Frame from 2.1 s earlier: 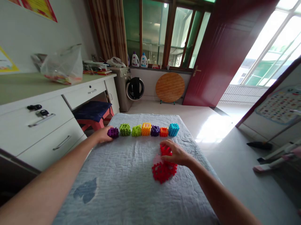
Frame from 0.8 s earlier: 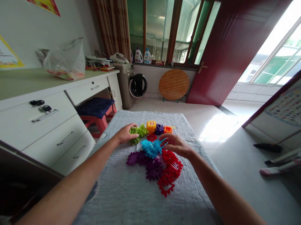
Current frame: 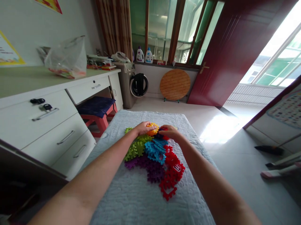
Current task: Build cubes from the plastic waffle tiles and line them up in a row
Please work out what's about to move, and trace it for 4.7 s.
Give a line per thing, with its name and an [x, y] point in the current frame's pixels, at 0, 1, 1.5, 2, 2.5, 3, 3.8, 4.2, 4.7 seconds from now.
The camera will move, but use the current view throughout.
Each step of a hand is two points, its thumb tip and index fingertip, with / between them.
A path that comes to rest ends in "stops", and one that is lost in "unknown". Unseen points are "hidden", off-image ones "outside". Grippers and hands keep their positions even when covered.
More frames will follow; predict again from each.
stack of red waffle tiles: [172, 172] [172, 172] [174, 179] [177, 177] [177, 177] [177, 177] [167, 187] hidden hidden
stack of blue waffle tiles: [156, 151] [156, 151] [153, 166] [153, 165] [153, 165] [153, 165] [148, 170] hidden hidden
stack of green waffle tiles: [136, 148] [136, 151] [137, 162] [122, 166] [122, 166] [122, 166] hidden hidden hidden
stack of yellow waffle tiles: hidden [147, 150] [145, 147] [138, 141] [141, 140] hidden hidden hidden hidden
stack of dark violet waffle tiles: [160, 133] [156, 142] [153, 142] [137, 143] [141, 143] [151, 146] hidden hidden hidden
stack of orange waffle tiles: [166, 137] [167, 148] [160, 145] [157, 144] [160, 149] [162, 158] [155, 146] hidden hidden
right hand: [159, 132]/[159, 131] [164, 173]/[167, 140] [156, 162]/[154, 136] [159, 137]/[158, 131] [151, 144]/[151, 130] [182, 192]/[177, 149] [160, 165]/[162, 146] [167, 143]/[167, 138] [162, 160]/[168, 137]

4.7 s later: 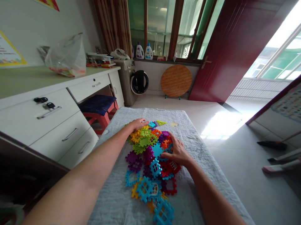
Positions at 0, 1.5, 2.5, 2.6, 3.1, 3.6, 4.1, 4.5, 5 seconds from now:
pile of mixed waffle tiles: [150, 159] [150, 172] [147, 168] [148, 169] [147, 173] [143, 161] [146, 165] [146, 163] [144, 165]
left hand: [151, 124]/[147, 124] [133, 186]/[127, 150] [140, 130]/[138, 127] [143, 131]/[141, 127] [150, 218]/[155, 168] [166, 218]/[171, 200] [143, 160]/[147, 152] [125, 141]/[124, 137] [133, 149]/[135, 143]
right hand: [162, 155]/[168, 133] [147, 143]/[148, 132] [146, 130]/[146, 124] [145, 132]/[144, 124] [165, 169]/[159, 146] [168, 161]/[166, 144] [171, 159]/[167, 146] [172, 151]/[170, 146] [159, 149]/[155, 140]

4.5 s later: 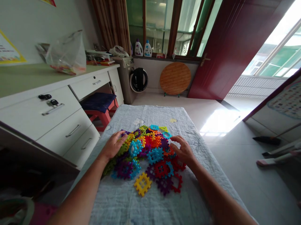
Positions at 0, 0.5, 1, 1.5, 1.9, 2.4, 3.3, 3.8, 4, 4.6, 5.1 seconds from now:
orange waffle tile: hidden hidden hidden [166, 137] [169, 137] [171, 134] [171, 141] [170, 142] [169, 142] [183, 127] [184, 126]
left hand: [127, 135]/[126, 132] [135, 142]/[136, 137] [124, 138]/[125, 136] [126, 137]/[130, 135] [124, 138]/[126, 135] [124, 139]/[126, 135] [127, 141]/[127, 136] stops
right hand: [171, 144]/[169, 140] [159, 143]/[155, 134] [172, 136]/[168, 133] [172, 140]/[168, 133] [168, 139]/[167, 136] [175, 134]/[173, 128] [175, 147]/[168, 136] [173, 148]/[165, 137] [172, 149]/[164, 137] [184, 131]/[181, 120] [184, 131]/[182, 125]

